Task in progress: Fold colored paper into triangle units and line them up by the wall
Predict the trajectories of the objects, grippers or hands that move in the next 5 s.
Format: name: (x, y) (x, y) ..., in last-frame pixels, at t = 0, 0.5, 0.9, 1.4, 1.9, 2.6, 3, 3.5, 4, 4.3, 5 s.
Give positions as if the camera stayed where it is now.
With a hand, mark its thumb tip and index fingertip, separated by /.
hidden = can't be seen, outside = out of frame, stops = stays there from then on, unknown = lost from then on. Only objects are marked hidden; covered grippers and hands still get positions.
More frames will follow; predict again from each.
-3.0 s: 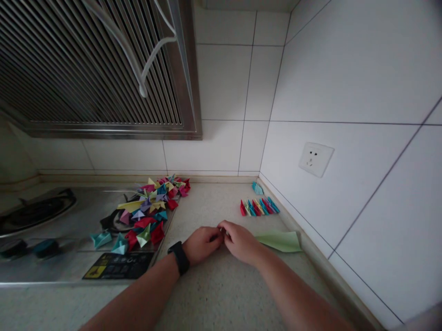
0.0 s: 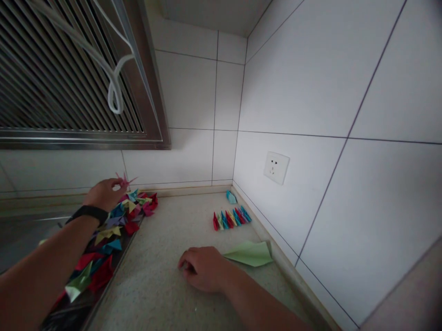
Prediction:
light pink folded paper: (125, 182) (189, 231) (188, 241) (187, 243) (188, 244) (189, 249) (187, 248) (188, 251) (189, 249) (192, 248) (192, 258)
left hand: (132, 185)/(125, 184) (189, 238)/(186, 233) (192, 251)/(192, 242) (189, 249)/(191, 250) (189, 247)/(191, 249) (184, 241)/(186, 244) (182, 240)/(184, 244) (186, 244)/(188, 247) (187, 247)/(190, 247) (187, 245)/(189, 248) (195, 259)/(196, 265)
right hand: (189, 273)/(181, 268) (196, 236)/(196, 236) (189, 249)/(191, 247) (189, 251)/(190, 253) (189, 248)/(190, 247) (188, 246)/(189, 249) (189, 246)/(188, 251) (188, 248)/(189, 251) (191, 245)/(193, 250) (194, 238)/(194, 247) (193, 244)/(196, 257)

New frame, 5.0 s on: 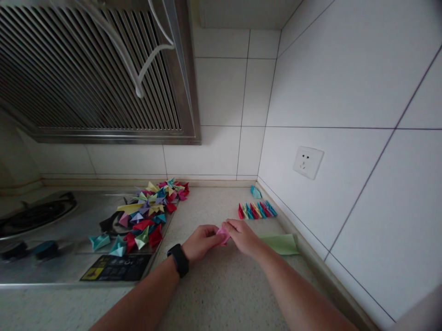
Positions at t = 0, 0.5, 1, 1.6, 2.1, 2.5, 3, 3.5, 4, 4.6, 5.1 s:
light pink folded paper: (222, 235) (222, 238) (221, 234) (221, 237) (221, 242) (222, 239) (221, 236) (223, 229) (221, 223) (219, 217) (215, 222)
left hand: (226, 235)/(226, 242) (226, 238)/(226, 244) (227, 239)/(228, 244) (226, 238)/(230, 245) (223, 229)/(230, 244) (222, 229)/(229, 243) (227, 241)/(229, 246) (224, 234)/(223, 242) (220, 226)/(221, 233) (215, 220)/(221, 233) (218, 225)/(222, 232)
right hand: (223, 224)/(225, 236) (222, 224)/(221, 236) (221, 225)/(219, 236) (221, 225)/(224, 238) (222, 226)/(225, 239) (222, 226)/(228, 239) (221, 228)/(223, 240) (225, 220)/(227, 231) (228, 216)/(228, 226) (227, 219)/(227, 222) (221, 233)/(221, 226)

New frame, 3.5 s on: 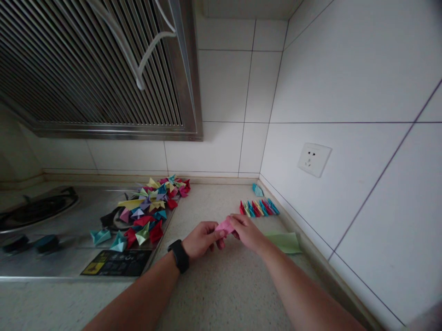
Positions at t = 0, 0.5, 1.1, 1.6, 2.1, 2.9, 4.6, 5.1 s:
light pink folded paper: (225, 226) (223, 220) (221, 214) (217, 220) (212, 220) (218, 214) (248, 187) (249, 187)
left hand: (226, 231)/(225, 240) (222, 223)/(223, 230) (217, 217)/(223, 231) (220, 222)/(224, 229) (221, 221)/(223, 230) (217, 216)/(224, 222) (218, 216)/(225, 232) (219, 217)/(225, 233)
right hand: (227, 217)/(229, 228) (230, 213)/(230, 223) (229, 216)/(228, 219) (222, 230)/(223, 224) (224, 231)/(220, 223) (225, 222)/(224, 216) (240, 193)/(247, 192) unknown

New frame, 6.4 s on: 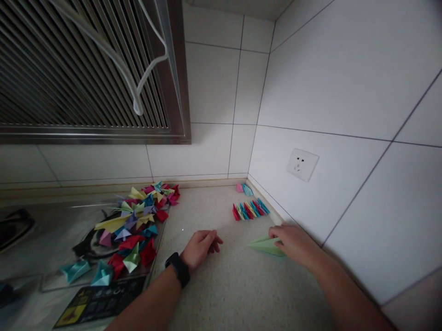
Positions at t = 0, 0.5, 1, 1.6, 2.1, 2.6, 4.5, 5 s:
left hand: (216, 230)/(223, 244) (217, 231)/(223, 245) (219, 234)/(224, 249) (220, 247)/(217, 255) unknown
right hand: (280, 243)/(275, 243) (280, 243)/(271, 239) (285, 241)/(274, 239) (223, 244)/(218, 242) (219, 249)/(216, 248) (216, 248)/(214, 248) (216, 246)/(215, 248) (227, 231)/(226, 215)

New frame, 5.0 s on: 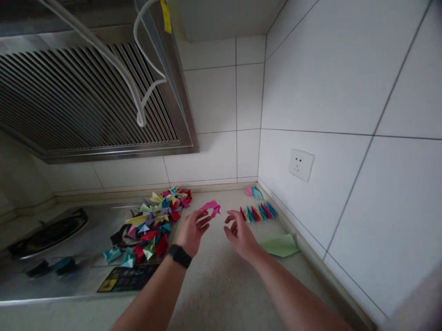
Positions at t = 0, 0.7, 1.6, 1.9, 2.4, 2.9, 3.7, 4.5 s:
magenta folded paper: (211, 208) (225, 239) (226, 230) (225, 236) (226, 238) (225, 239) (227, 245) (225, 241)
left hand: (199, 210)/(204, 210) (214, 231)/(218, 231) (219, 237)/(225, 227) (218, 232)/(221, 233) (221, 237)/(223, 237) (225, 243)/(225, 241) stops
right hand: (227, 230)/(226, 215) (230, 244)/(222, 231) (229, 232)/(226, 231) (226, 237)/(224, 238) (228, 236)/(228, 237) (226, 237)/(228, 239) (227, 241)/(230, 244) (227, 233)/(229, 238)

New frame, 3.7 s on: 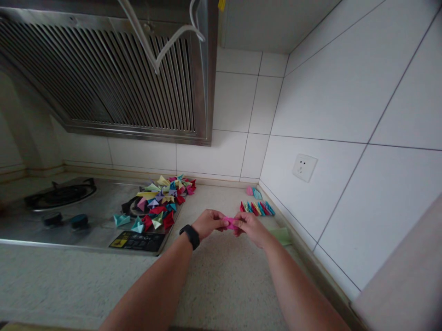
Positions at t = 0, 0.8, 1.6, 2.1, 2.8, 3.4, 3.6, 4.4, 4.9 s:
magenta folded paper: (232, 224) (230, 222) (231, 229) (234, 229) (236, 226) (237, 223) (237, 222) (236, 215) (229, 217)
left hand: (230, 223)/(229, 224) (232, 223)/(231, 224) (235, 230)/(233, 235) (237, 236)/(238, 237) (237, 234)/(239, 231) (235, 228)/(232, 233) (234, 226)/(232, 232) (228, 214)/(233, 227) (230, 220)/(231, 222)
right hand: (233, 221)/(234, 225) (232, 215)/(232, 221) (232, 218)/(237, 229) (231, 219)/(234, 231) (236, 214)/(235, 224) (240, 210)/(241, 222) (241, 209)/(241, 220) (240, 211)/(235, 212) (235, 214)/(234, 212)

